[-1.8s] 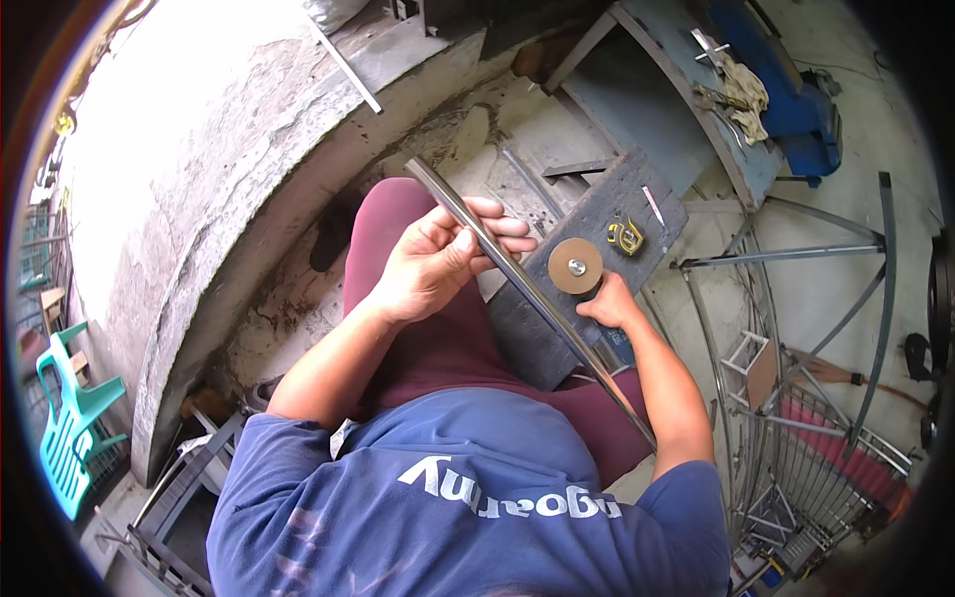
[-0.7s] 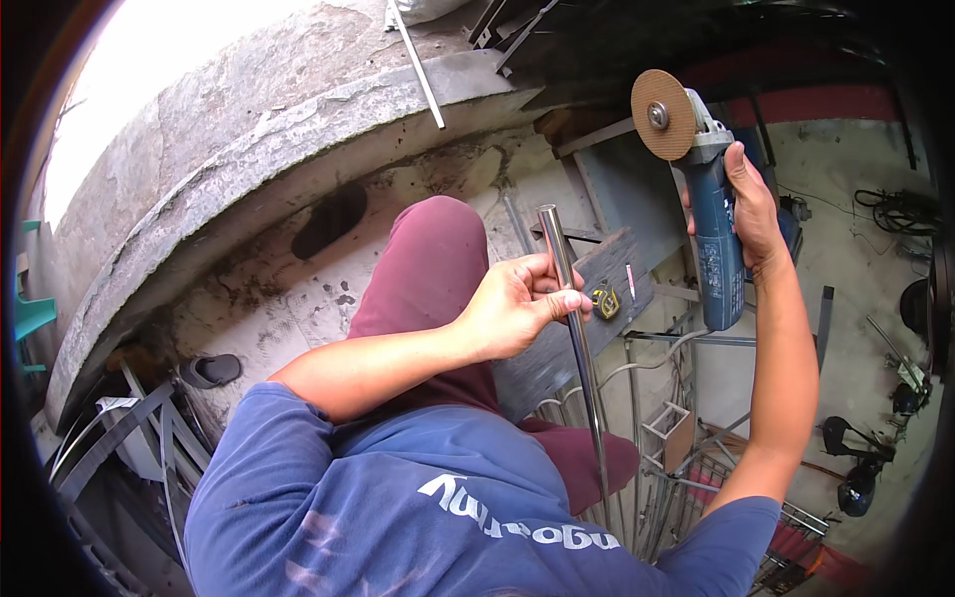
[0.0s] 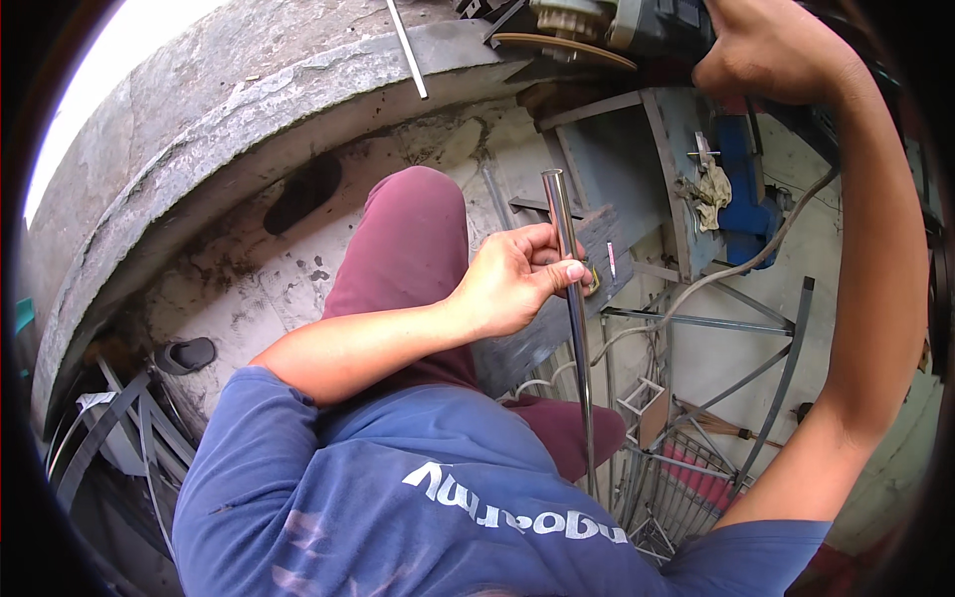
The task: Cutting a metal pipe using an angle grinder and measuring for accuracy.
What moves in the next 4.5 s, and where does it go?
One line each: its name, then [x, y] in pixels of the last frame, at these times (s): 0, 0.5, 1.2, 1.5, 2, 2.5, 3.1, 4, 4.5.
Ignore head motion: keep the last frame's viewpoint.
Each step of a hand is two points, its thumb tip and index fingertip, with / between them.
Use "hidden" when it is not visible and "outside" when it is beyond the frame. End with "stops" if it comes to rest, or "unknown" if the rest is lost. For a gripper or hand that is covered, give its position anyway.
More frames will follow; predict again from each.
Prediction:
shiny steel pipe: [579, 336] [577, 331] [579, 336] [578, 336] [575, 332] [570, 342] [574, 341] [588, 341] [592, 354]
blue angle grinder: [649, 27] [626, 101] [628, 110] [629, 109] [637, 104] [669, 158] [643, 165] [679, 168] [652, 188]
left hand: [581, 267]/[582, 257] [582, 268]/[585, 256] [583, 267]/[583, 254] [583, 267]/[583, 256] [580, 269]/[583, 256] [558, 271]/[589, 243] [566, 254]/[564, 241] [594, 252]/[591, 240] [587, 259]/[577, 244]
right hand: [715, 92]/outside [690, 139]/[599, 58] [700, 148]/[606, 84] [699, 145]/[606, 83] [711, 137]/[627, 59] [695, 204]/[674, 110] [675, 195]/[642, 102] [698, 216]/[690, 130] [685, 216]/[665, 128]

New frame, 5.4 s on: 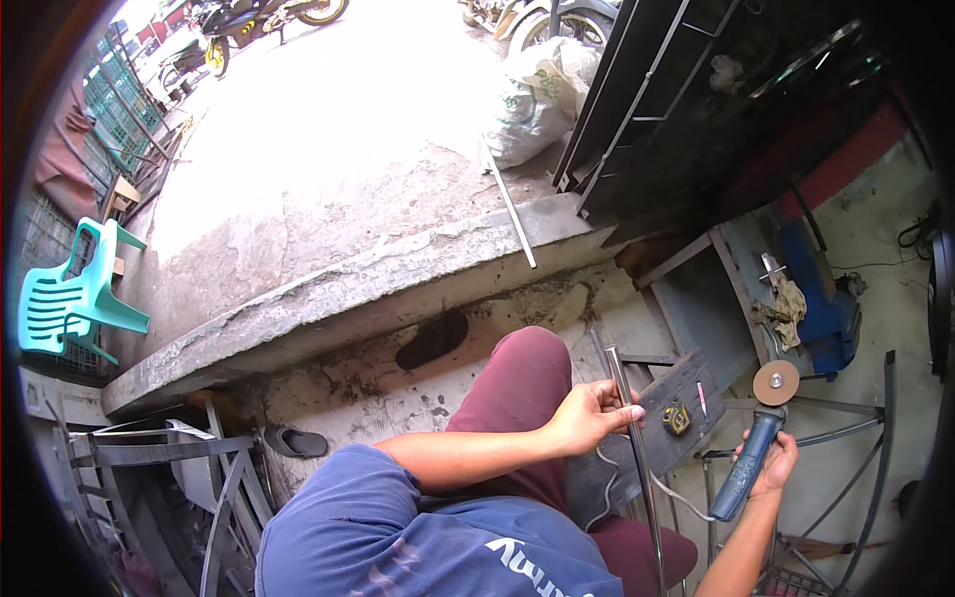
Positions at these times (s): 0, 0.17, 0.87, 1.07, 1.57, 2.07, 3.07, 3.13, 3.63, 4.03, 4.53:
shiny steel pipe: [643, 470] [640, 467] [631, 454] [631, 454] [631, 454] [631, 454] [622, 480] [618, 481] [611, 485] [625, 497] [626, 391]
blue angle grinder: [757, 443] [744, 459] [714, 488] [711, 495] [681, 457] [638, 438] [653, 451] stops
white and pink marker pen: [701, 397] [701, 397] [701, 397] [701, 397] [701, 397] [701, 397] [701, 397] [701, 397] [701, 397] [696, 394] [718, 409]
left hand: [638, 409]/[637, 400] [629, 412]/[632, 411] [580, 438]/[573, 425] [549, 401]/[552, 370] [529, 382]/[514, 328] [529, 374]/[513, 325] [608, 340]/[580, 338] [591, 312]/[565, 312] [582, 451]/[599, 433] [597, 469]/[622, 457] [658, 457]/[687, 433]
right hand: [782, 426]/[757, 426] [757, 439]/[741, 443] [722, 474]/[711, 470] [717, 478]/[704, 472] [667, 470]/[681, 455] [624, 452]/[641, 437] [629, 581]/[636, 566] [631, 575]/[632, 565] [646, 536]/[645, 530] [697, 410]/[704, 396] [707, 422]/[709, 415]

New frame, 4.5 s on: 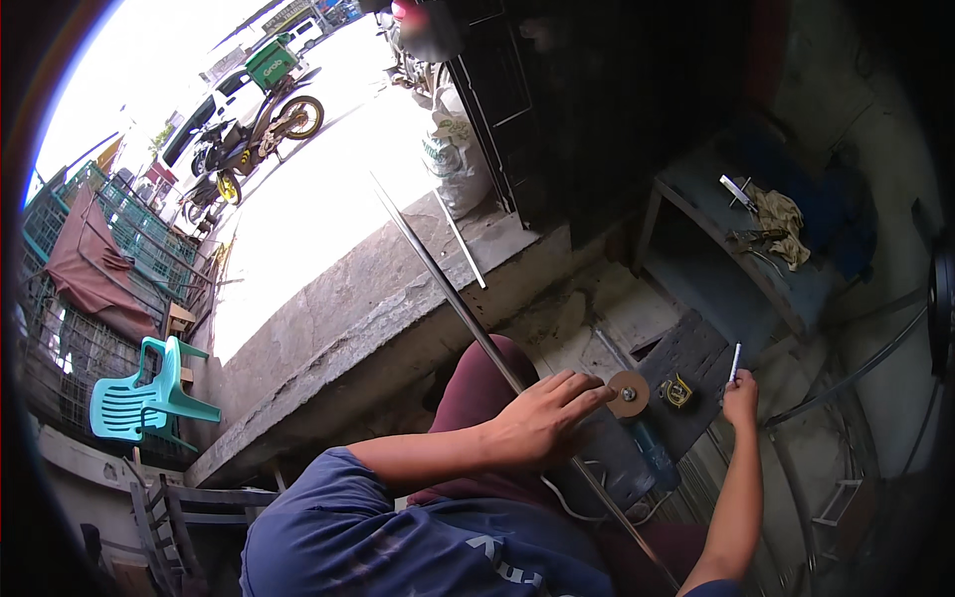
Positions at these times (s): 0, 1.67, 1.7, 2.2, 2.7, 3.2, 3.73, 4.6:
shiny steel pipe: [500, 363] [570, 517] [570, 517] [570, 517] [570, 517] [570, 517] [489, 350] [513, 391]
white and pink marker pen: [734, 367] [648, 484] [648, 484] [628, 494] [714, 382] [713, 409] [707, 456] [698, 548]
yellow tape measure: [676, 393] [676, 393] [676, 393] [676, 393] [676, 393] [686, 384] [683, 453] [489, 369]
left hand: [591, 432]/[613, 397] [612, 471]/[633, 463] [612, 472]/[634, 463] [606, 484]/[629, 474] [505, 445]/[505, 429] [469, 428]/[464, 405] [524, 424]/[526, 398] [354, 224]/[364, 209]
right hand: [728, 386]/[730, 377] [665, 492]/[676, 476] [665, 492]/[676, 473] [638, 496]/[646, 495] [713, 388]/[714, 385] [678, 391]/[700, 373] [676, 459]/[711, 440] [690, 535]/[706, 527]

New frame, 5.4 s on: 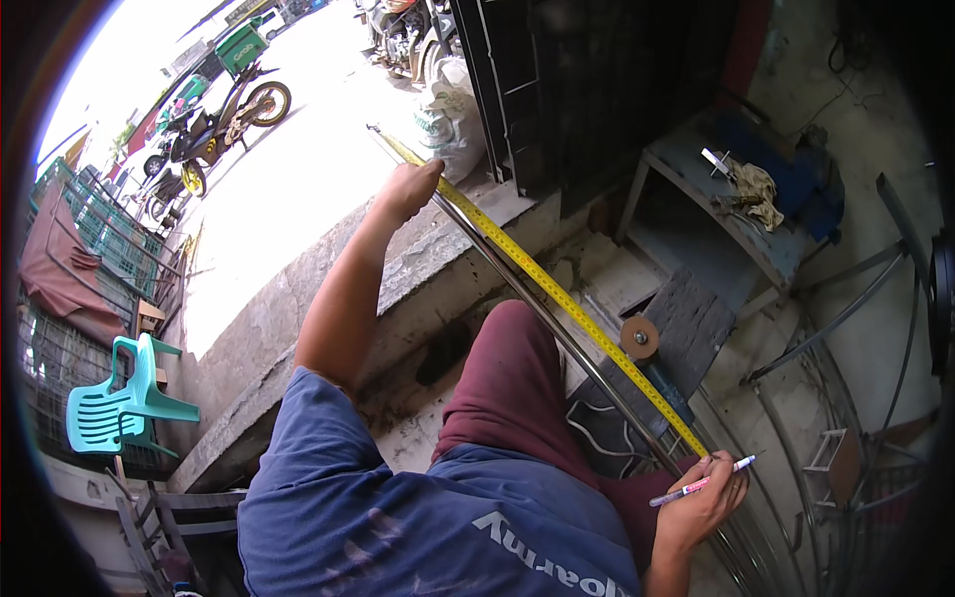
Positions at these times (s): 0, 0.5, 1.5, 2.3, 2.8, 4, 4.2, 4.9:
shiny steel pipe: [564, 336] [554, 327] [546, 321] [547, 329] [547, 327] [634, 411] [650, 423] [618, 386]
white and pink marker pen: [701, 482] [698, 474] [686, 474] [688, 473] [691, 476] [709, 493] [725, 506] [743, 523]
yellow tape measure: [575, 310] [573, 315] [560, 320] [567, 324] [567, 324] [646, 408] [663, 428] [663, 403]
left hand: [440, 165]/[425, 193] [426, 159]/[417, 165] [414, 156]/[411, 169] [411, 151]/[410, 163] [414, 151]/[413, 164] [588, 349]/[601, 320] [592, 361]/[598, 341] [563, 265]/[561, 257]
right hand: [710, 461]/[716, 461] [689, 462]/[702, 461] [682, 459]/[691, 461] [683, 457]/[694, 459] [686, 460]/[697, 461] [703, 486]/[713, 486] [721, 499]/[729, 501] [734, 513]/[746, 511]

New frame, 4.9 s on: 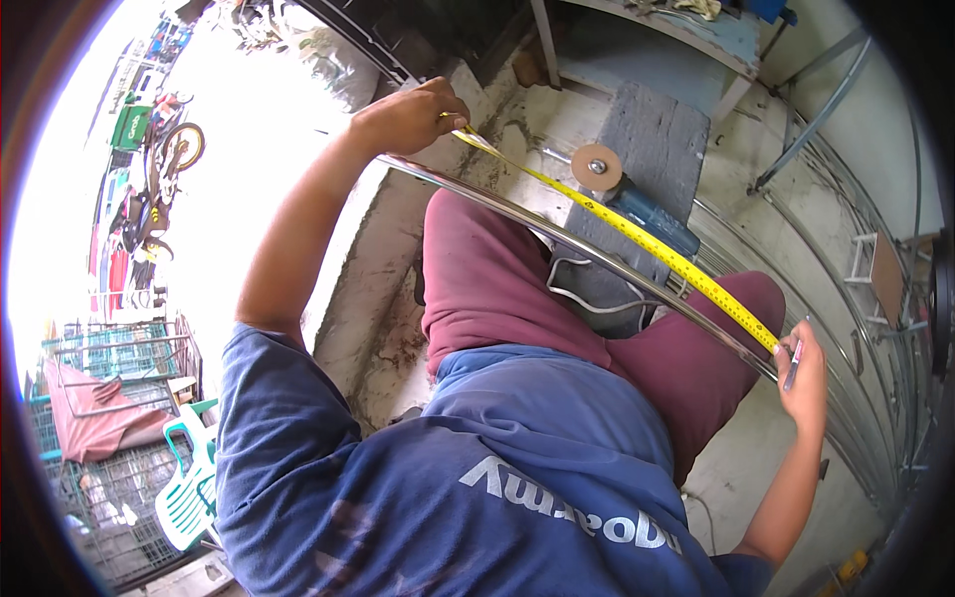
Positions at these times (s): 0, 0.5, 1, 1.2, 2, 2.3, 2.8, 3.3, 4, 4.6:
shiny steel pipe: [575, 243] [575, 243] [575, 243] [575, 243] [528, 223] [526, 222] [556, 243] [596, 272] [601, 278] [678, 324]
white and pink marker pen: [794, 363] [796, 340] [787, 353] [777, 354] [778, 361] [777, 362] [755, 344] [765, 351] [773, 363] [774, 360]
yellow tape measure: [634, 234] [587, 192] [557, 172] [547, 182] [544, 192] [545, 192] [575, 231] [640, 266] [650, 274] [711, 315]
left hand: [464, 126]/[463, 121] [367, 110]/[366, 100] [342, 96]/[337, 88] [321, 107]/[308, 97] [319, 121]/[303, 110] [320, 121]/[305, 110] [336, 149]/[332, 103] [518, 186]/[512, 169] [561, 223]/[559, 217] [683, 325]/[683, 296]
right hand: [781, 350]/[794, 346] [785, 328]/[793, 325] [780, 328]/[788, 333] [771, 324]/[779, 334] [774, 328]/[781, 338] [774, 328]/[782, 335] [742, 331]/[753, 330] [751, 340]/[766, 343] [764, 349]/[776, 352] [762, 351]/[774, 354]

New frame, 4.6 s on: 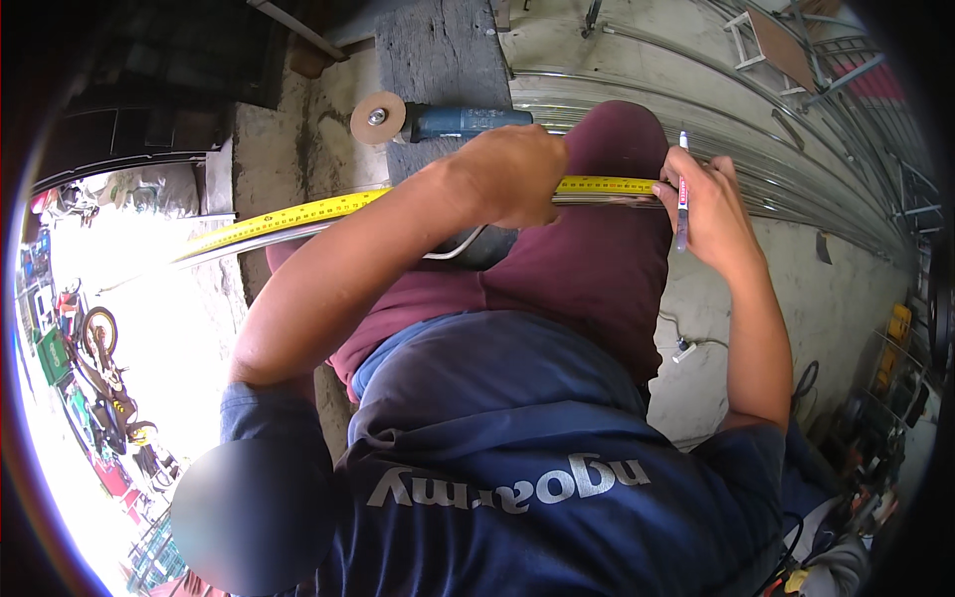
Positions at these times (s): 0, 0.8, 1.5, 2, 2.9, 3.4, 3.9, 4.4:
shiny steel pipe: [575, 200] [481, 198] [455, 197] [451, 198] [454, 199] [463, 199] [481, 202] [475, 208]
white and pink marker pen: [683, 191] [673, 189] [679, 191] [684, 190] [683, 189] [681, 189] [678, 196] [634, 206]
yellow tape measure: [575, 185] [500, 184] [460, 188] [459, 186] [460, 185] [482, 183] [511, 181] [514, 186]
left hand: [545, 215]/[530, 184] [443, 217]/[435, 181] [314, 239]/[303, 206] [317, 244]/[299, 210] [335, 203]/[326, 196] [409, 193]/[398, 184] [466, 187]/[442, 180] [474, 189]/[446, 183]
right hand: [663, 187]/[678, 184] [654, 182]/[670, 179] [660, 181]/[678, 183] [666, 182]/[682, 182] [666, 182]/[680, 180] [663, 181]/[678, 180] [661, 183]/[674, 181] [600, 203]/[620, 195]

